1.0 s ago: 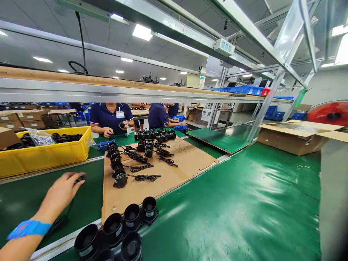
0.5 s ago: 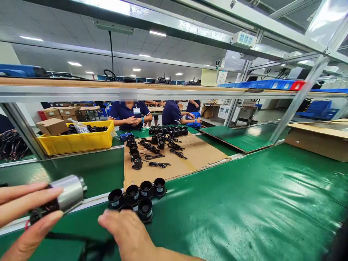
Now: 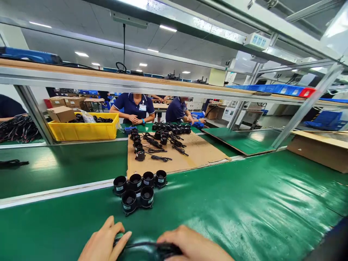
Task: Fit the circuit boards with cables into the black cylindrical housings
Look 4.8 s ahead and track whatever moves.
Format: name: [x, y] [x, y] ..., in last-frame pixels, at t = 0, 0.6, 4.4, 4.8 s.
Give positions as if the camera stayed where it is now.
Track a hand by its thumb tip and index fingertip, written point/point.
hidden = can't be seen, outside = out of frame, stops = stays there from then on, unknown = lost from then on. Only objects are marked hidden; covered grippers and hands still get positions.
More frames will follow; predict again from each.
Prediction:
round circuit board module with cable: [119, 248] [129, 247] [150, 206] [141, 212]
black cylindrical housing: [129, 202] [129, 202] [132, 199] [131, 230]
left hand: [128, 228]/[126, 235] [128, 260]/[131, 228] [135, 218]/[130, 188] [134, 249]/[133, 208]
right hand: outside/[157, 250] [138, 259]/[132, 232] [150, 210]/[149, 195] [141, 221]/[140, 201]

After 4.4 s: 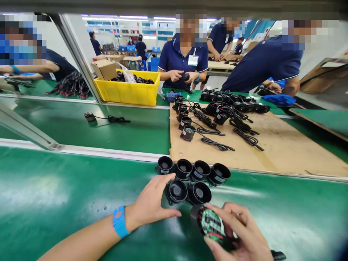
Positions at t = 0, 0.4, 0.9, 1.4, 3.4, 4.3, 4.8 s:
round circuit board module with cable: [210, 222] [198, 228] [180, 228] [180, 233] [177, 228] [189, 248] [178, 241]
black cylindrical housing: [177, 191] [173, 225] [170, 227] [176, 233] [174, 225] [183, 251] [176, 245]
round circuit board module with cable: [90, 117] [90, 117] [90, 117] [90, 117] [125, 119] [102, 167] [75, 222]
left hand: [180, 215]/[174, 176] [176, 244]/[177, 200] [180, 247]/[178, 202] outside/[168, 188] [129, 120]/[124, 116] [117, 202]/[104, 177] [150, 212]/[146, 185]
right hand: [210, 227]/[209, 204] [197, 239]/[196, 211] [181, 235]/[180, 212] [176, 254]/[180, 216] [170, 246]/[172, 212] outside/[183, 220] outside/[175, 223]

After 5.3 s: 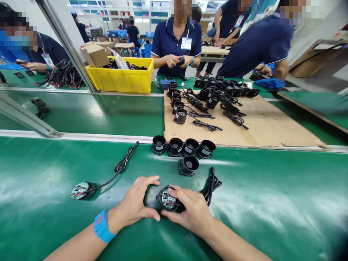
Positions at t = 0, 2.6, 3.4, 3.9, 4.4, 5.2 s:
round circuit board module with cable: [82, 191] [82, 191] [82, 191] [82, 194] [138, 205] [151, 202]
right hand: [165, 213]/[170, 193] [276, 243]/[271, 241] unknown

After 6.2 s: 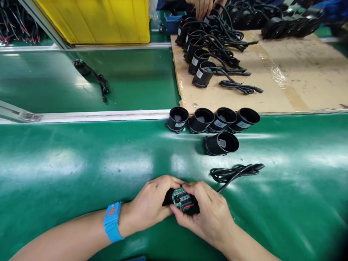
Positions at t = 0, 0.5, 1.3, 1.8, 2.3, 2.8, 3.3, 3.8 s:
round circuit board module with cable: [183, 199] [181, 196] hidden hidden [179, 194] outside [246, 208] [203, 212]
black cylindrical housing: [222, 144] [222, 144] [222, 144] [222, 144] [222, 144] [216, 142] [191, 200] [186, 198]
round circuit board module with cable: [82, 67] [82, 67] [82, 67] [99, 73] [79, 174] stops
left hand: [172, 203]/[182, 190] [172, 203]/[178, 172] [107, 65]/[96, 48] [107, 67]/[105, 67] [94, 174]/[82, 148] [220, 163]/[212, 126] [183, 212]/[196, 171] [183, 211]/[198, 173]
right hand: [175, 201]/[184, 192] [173, 215]/[177, 177] unknown

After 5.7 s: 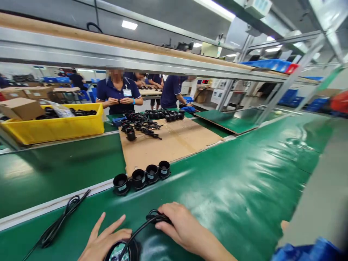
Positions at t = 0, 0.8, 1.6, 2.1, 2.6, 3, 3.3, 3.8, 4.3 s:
round circuit board module with cable: [120, 253] [127, 258] [131, 256] [128, 254] [129, 257] [129, 254] [129, 248] [127, 253] [123, 241]
black cylindrical housing: [123, 252] [128, 260] [131, 257] [128, 256] [129, 260] [129, 255] [130, 250] [127, 254] [123, 242]
left hand: outside/[129, 232] outside/[134, 237] outside/[136, 230] outside/[135, 234] outside/[134, 232] outside/[125, 231] outside/[108, 217] outside/[122, 237] [126, 259]/[124, 204]
right hand: [155, 224]/[157, 218] [157, 224]/[155, 219] [162, 243]/[159, 216] outside/[130, 238] outside/[129, 246] outside/[131, 247] outside/[130, 247] [151, 259]/[140, 218] [177, 196]/[172, 194]

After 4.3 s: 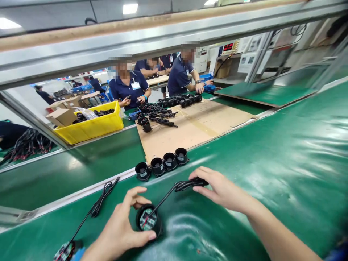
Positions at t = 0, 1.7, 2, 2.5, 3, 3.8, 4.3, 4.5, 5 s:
round circuit board module with cable: [66, 252] outside [126, 255] [152, 254] [148, 252] [152, 255] [154, 249] [173, 205] [171, 211]
black cylindrical housing: [142, 172] [142, 172] [142, 172] [142, 172] [142, 172] [142, 172] [142, 172] [143, 173] [168, 234]
left hand: [152, 233]/[145, 189] [75, 260]/[67, 248] outside/[135, 238] outside/[157, 238] outside/[155, 239] outside/[149, 226] [151, 195]/[129, 171] [150, 182]/[141, 165] outside/[169, 219]
right hand: [196, 183]/[191, 181] [171, 203]/[166, 205] [153, 220]/[132, 218] [175, 234]/[180, 233] outside/[158, 243] outside/[153, 240] [167, 258]/[154, 239] [182, 209]/[177, 196] [181, 216]/[176, 199]

